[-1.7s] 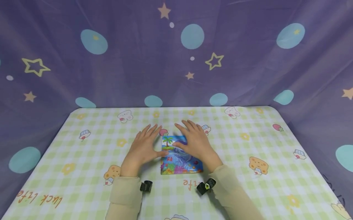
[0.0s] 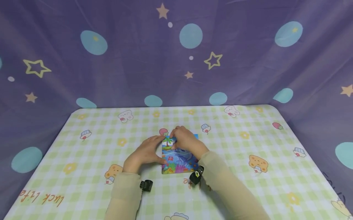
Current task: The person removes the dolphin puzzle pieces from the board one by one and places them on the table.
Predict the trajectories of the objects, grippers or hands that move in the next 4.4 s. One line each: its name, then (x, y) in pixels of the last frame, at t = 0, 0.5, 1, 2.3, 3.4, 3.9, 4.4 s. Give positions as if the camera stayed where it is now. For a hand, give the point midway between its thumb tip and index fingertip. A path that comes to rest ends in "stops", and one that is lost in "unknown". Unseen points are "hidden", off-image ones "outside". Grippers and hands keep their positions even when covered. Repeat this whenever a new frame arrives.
palm tree puzzle piece: (168, 141) (168, 141) (168, 140) (168, 139) (184, 132) (194, 128) (202, 126)
right hand: (167, 143) (166, 143) (165, 143) (164, 137) (181, 128) (191, 124) (200, 122)

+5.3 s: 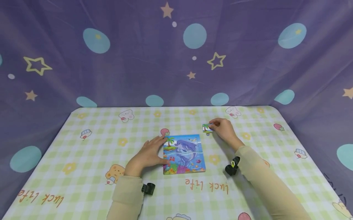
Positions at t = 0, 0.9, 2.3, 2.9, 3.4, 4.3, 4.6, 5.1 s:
right hand: (205, 124) (194, 127) (174, 143) (173, 144) (173, 143) stops

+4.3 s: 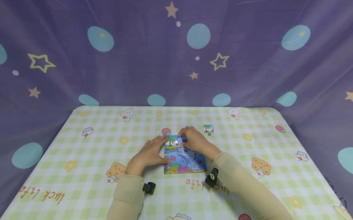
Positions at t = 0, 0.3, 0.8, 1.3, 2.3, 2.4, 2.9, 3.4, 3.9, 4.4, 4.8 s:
dolphin head puzzle piece: (182, 141) (182, 140) (183, 140) (184, 139) (198, 135) (200, 135) (209, 132) (216, 131) (221, 129) stops
right hand: (175, 142) (174, 142) (175, 140) (176, 139) (193, 133) (195, 133) (204, 130) (210, 129) (215, 127) (218, 125) (219, 126)

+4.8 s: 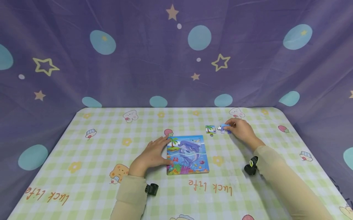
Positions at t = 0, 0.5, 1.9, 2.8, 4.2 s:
right hand: (221, 126) (219, 126) (197, 138) (191, 145) (190, 143)

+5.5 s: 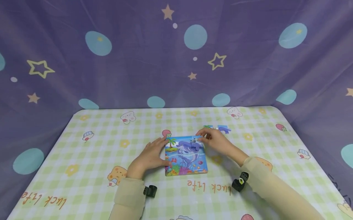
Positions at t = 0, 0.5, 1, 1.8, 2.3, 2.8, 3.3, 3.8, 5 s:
dolphin back and sky puzzle piece: (197, 141) (205, 138) (217, 137) (234, 130) (235, 129) (234, 129) (234, 129) hidden (234, 128)
right hand: (193, 138) (203, 134) (214, 132) (231, 124) (233, 123) (232, 124) (232, 123) (221, 127) (191, 141)

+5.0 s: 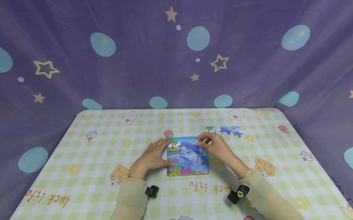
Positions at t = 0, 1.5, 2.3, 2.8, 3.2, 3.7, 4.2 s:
right hand: (193, 142) (173, 153) (170, 154) (169, 155) (169, 154) (170, 153) (171, 152)

